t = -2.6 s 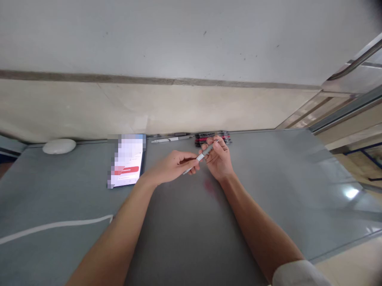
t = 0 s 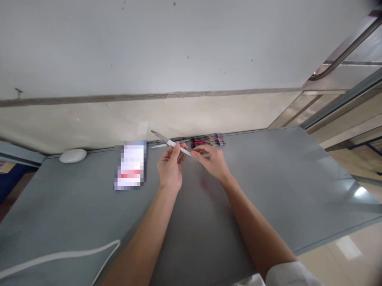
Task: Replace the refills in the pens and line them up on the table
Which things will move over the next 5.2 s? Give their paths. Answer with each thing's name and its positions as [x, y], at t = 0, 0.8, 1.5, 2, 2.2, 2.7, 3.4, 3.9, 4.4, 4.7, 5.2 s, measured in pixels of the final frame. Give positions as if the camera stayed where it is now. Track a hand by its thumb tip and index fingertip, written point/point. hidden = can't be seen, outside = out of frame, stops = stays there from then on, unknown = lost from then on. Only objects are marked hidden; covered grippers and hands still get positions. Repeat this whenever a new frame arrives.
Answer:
white and grey pen: [171, 144] [207, 157] [204, 158] [202, 157] [201, 157] [200, 158] stops
left hand: [180, 145]/[180, 145] [165, 154]/[171, 150] [185, 167]/[182, 153] [186, 168]/[182, 153] unknown
right hand: [193, 154]/[192, 152] [218, 141]/[214, 140] [230, 149]/[222, 156] [226, 148]/[220, 155] [224, 149]/[219, 157] [223, 148]/[217, 158] [225, 148]/[216, 159] [220, 148]/[215, 159] stops

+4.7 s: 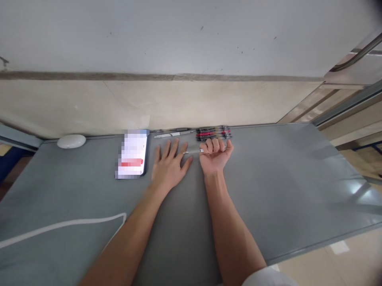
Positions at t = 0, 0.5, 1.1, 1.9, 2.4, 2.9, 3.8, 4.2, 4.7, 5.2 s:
white and grey pen: [204, 150] [203, 150] [204, 150] [204, 149] [207, 150] [210, 145] [212, 142] [214, 141] [217, 140] [217, 140]
right hand: [229, 139]/[221, 152] [227, 139]/[221, 152] [235, 140]/[222, 152] [228, 133]/[218, 137] [198, 159]/[189, 156] [211, 146]/[204, 145] [213, 143]/[205, 141] [205, 149]/[197, 145] [194, 157]/[189, 147] [195, 156]/[190, 148]

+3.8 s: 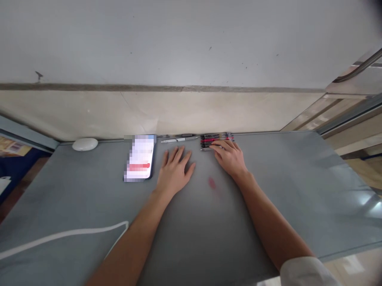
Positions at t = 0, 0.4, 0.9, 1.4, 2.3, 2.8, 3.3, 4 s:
white and grey pen: [178, 140] [178, 140] [178, 140] [179, 139] [184, 147] [196, 167] [196, 162] [197, 163]
left hand: [194, 165]/[193, 152] [193, 164]/[191, 152] [192, 164]/[190, 152] [184, 146]/[185, 140] [183, 147]/[187, 145] [195, 167]/[201, 167] stops
right hand: [218, 150]/[210, 147] [210, 154]/[202, 151] [199, 162]/[194, 152] [200, 161]/[195, 153] [203, 155]/[197, 146] [208, 155]/[204, 149] [207, 147]/[211, 147] [206, 149]/[211, 148]

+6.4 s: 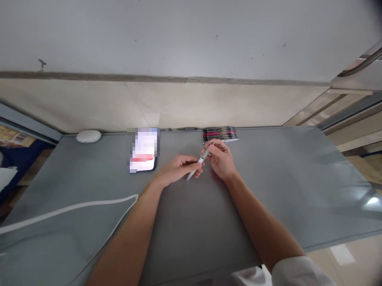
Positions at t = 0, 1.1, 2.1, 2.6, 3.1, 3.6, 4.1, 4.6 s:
left hand: [203, 165]/[203, 171] [202, 164]/[203, 165] [201, 162]/[203, 164] [201, 163]/[202, 168] [201, 163]/[202, 169] [202, 163]/[201, 163] [202, 164]/[202, 164] [200, 165]/[202, 171]

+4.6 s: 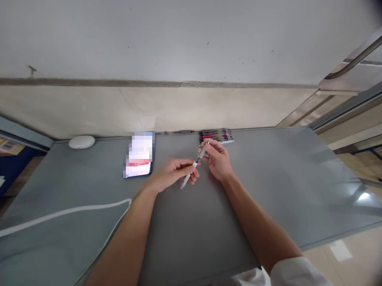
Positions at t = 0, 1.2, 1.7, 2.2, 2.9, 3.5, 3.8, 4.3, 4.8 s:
white and grey pen: [191, 171] [182, 171] [182, 170] [190, 172] [192, 173] [190, 174] [187, 166] [184, 157] [186, 158]
grey pen top with clip: [203, 152] hidden hidden [195, 142] stops
black pen refill: hidden [185, 153] [185, 152] [198, 156] [200, 158] [209, 151] [210, 155] [208, 159] [206, 161]
left hand: [196, 168]/[199, 174] [186, 161]/[189, 158] [185, 160]/[188, 157] [196, 165]/[198, 161] [200, 166]/[202, 160] [197, 167]/[200, 167] [190, 158]/[194, 155] [184, 153]/[183, 145] [187, 154]/[185, 146]
right hand: [206, 146]/[205, 143] [193, 147]/[185, 146] [194, 153]/[189, 152] [209, 149]/[208, 147] [205, 154]/[205, 149] [220, 138]/[219, 135] [215, 142]/[211, 138] [211, 148]/[206, 146] [208, 151]/[205, 147]

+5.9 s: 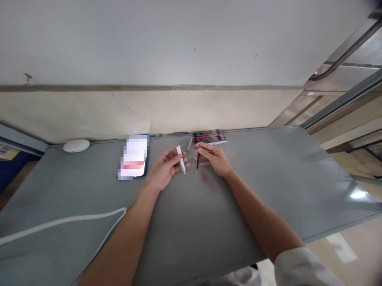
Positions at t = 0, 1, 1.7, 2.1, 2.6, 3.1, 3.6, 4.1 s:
black pen refill: [198, 161] [198, 159] [200, 156] [202, 156] [204, 156] [204, 154] [200, 159] [205, 145]
left hand: [182, 156]/[181, 148] [181, 154]/[179, 146] [176, 150]/[174, 144] [179, 151]/[177, 143] [180, 152]/[179, 143] [179, 152]/[177, 144] [183, 151]/[180, 143] [193, 158]/[194, 152]
right hand: [200, 150]/[195, 146] [201, 148]/[196, 146] [205, 144]/[200, 142] [206, 144]/[203, 141] [206, 145]/[205, 142] [206, 145]/[204, 142] [202, 147]/[201, 145] [218, 135]/[219, 134]

